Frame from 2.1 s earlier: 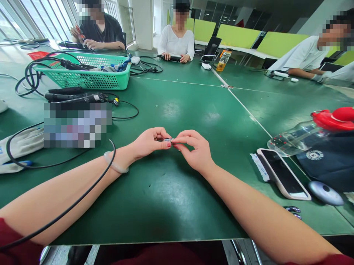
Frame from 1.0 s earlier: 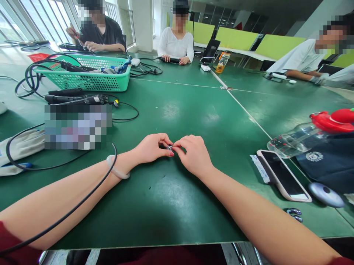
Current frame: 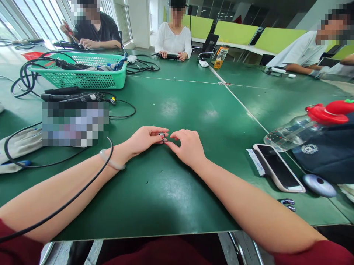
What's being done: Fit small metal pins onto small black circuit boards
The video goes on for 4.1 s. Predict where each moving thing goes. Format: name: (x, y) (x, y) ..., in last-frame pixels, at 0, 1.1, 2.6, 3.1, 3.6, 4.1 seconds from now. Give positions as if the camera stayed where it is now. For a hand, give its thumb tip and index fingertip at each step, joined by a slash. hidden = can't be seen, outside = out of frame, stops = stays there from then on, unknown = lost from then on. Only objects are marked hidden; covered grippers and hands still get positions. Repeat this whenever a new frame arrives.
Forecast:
left hand: (166, 137)/(169, 131) (136, 120)/(140, 118) (168, 136)/(169, 133) (172, 141)/(173, 131) stops
right hand: (167, 141)/(171, 140) (177, 139)/(174, 139) (171, 138)/(171, 139) (175, 133)/(175, 134) (175, 133)/(174, 134) (173, 134)/(174, 136)

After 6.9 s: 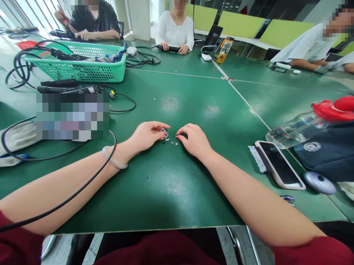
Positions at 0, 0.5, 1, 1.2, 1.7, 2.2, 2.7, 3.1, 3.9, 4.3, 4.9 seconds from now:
small metal pin: (173, 143) (173, 143) (173, 143) (168, 139) (169, 136) hidden hidden hidden hidden hidden hidden
left hand: (167, 134)/(169, 128) (169, 140)/(167, 133) (167, 138)/(164, 132) (164, 136)/(161, 130) (168, 140)/(165, 135) (169, 141)/(166, 135) (170, 142)/(168, 136) (163, 134)/(161, 129) (172, 137)/(164, 131) (171, 133)/(164, 129) (172, 138)/(166, 133)
right hand: (178, 136)/(178, 137) (175, 133)/(173, 137) (172, 136)/(171, 137) (170, 138)/(169, 139) (172, 133)/(169, 136) (171, 136)/(171, 136) (169, 137)/(172, 135) (165, 143)/(164, 143) (172, 134)/(171, 135) (175, 139)/(175, 137) (181, 143)/(181, 143)

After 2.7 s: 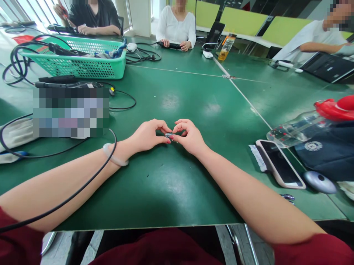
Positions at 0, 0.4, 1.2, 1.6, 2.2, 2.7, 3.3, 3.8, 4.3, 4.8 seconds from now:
small black circuit board: (168, 135) (162, 128) (167, 129) (167, 127) (168, 131) (169, 135) (169, 135) (170, 136) (168, 135) (167, 130)
small metal pin: hidden hidden hidden hidden (178, 143) (175, 141) (177, 136) (174, 135) hidden hidden
left hand: (170, 140)/(169, 134) (163, 132)/(161, 127) (173, 135)/(165, 130) (172, 131)/(165, 127) (172, 136)/(167, 131) (172, 141)/(168, 134) (172, 140)/(168, 134) (172, 141)/(168, 135) (172, 141)/(168, 134) (172, 133)/(174, 129)
right hand: (170, 136)/(172, 133) (166, 141)/(164, 141) (172, 132)/(171, 133) (175, 138)/(175, 136) (182, 142)/(181, 141) (178, 139)/(178, 142) (182, 132)/(180, 134) (178, 132)/(176, 136) (175, 134)/(172, 133) (167, 136)/(172, 136)

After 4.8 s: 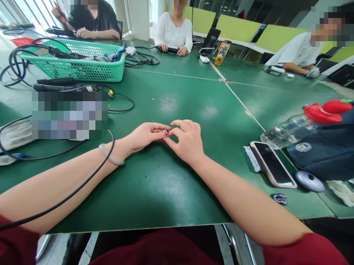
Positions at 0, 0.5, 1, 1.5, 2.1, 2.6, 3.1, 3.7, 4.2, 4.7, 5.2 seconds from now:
small black circuit board: hidden hidden hidden hidden (160, 132) (162, 131) (166, 134) (169, 136) (170, 136) (163, 132) (165, 135)
left hand: (170, 136)/(172, 131) (130, 119)/(133, 116) (123, 114)/(124, 113) (144, 120)/(146, 118) (163, 133)/(167, 131) (166, 133)/(169, 131) (168, 139)/(172, 132) (169, 140)/(175, 132) (169, 141)/(175, 133) (164, 136)/(167, 132) (167, 139)/(166, 133)
right hand: (165, 138)/(170, 138) (181, 132)/(181, 134) (182, 133)/(181, 135) (177, 136)/(176, 138) (178, 136)/(176, 134) (175, 142)/(170, 136) (171, 140)/(170, 141) (172, 136)/(172, 139) (172, 137)/(174, 140) (175, 140)/(176, 142) (177, 137)/(176, 141)

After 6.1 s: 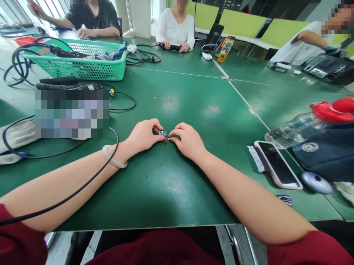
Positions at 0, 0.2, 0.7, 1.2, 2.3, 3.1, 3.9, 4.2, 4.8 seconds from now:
left hand: (166, 138)/(161, 132) (166, 139)/(161, 133) (170, 143)/(165, 136) (163, 136)/(160, 130) (172, 134)/(165, 130) (169, 135)/(164, 131) (169, 138)/(164, 132) (170, 141)/(163, 135) (171, 145)/(164, 137)
right hand: (171, 138)/(170, 138) (172, 136)/(171, 139) (170, 136)/(169, 138) (166, 144)/(164, 143) (174, 133)/(168, 132) (179, 144)/(178, 147) (177, 143)/(174, 143) (178, 141)/(177, 144) (180, 136)/(178, 140)

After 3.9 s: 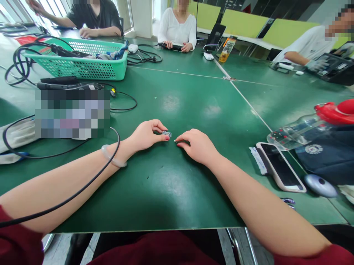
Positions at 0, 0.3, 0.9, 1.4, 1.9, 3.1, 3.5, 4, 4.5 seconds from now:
left hand: (170, 139)/(165, 133) (171, 142)/(165, 135) (172, 146)/(165, 138) (173, 148)/(167, 139) (172, 139)/(168, 134) unknown
right hand: (179, 144)/(175, 143) (179, 142)/(178, 145) (181, 137)/(180, 141) (175, 138)/(173, 142) (172, 139)/(174, 137) (177, 136)/(175, 137) (176, 136)/(173, 137) (169, 143)/(168, 138) (174, 137)/(172, 137)

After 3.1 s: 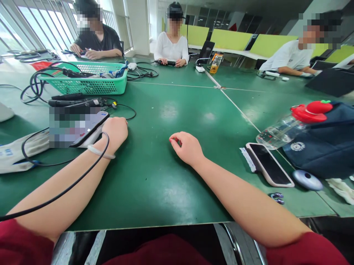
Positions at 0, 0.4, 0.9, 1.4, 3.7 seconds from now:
small black circuit board: hidden hidden hidden (162, 135) (172, 138)
right hand: (172, 140)/(170, 142) (171, 140)/(169, 142) (166, 147)/(165, 143) (169, 142)/(168, 141) (172, 136)/(173, 139)

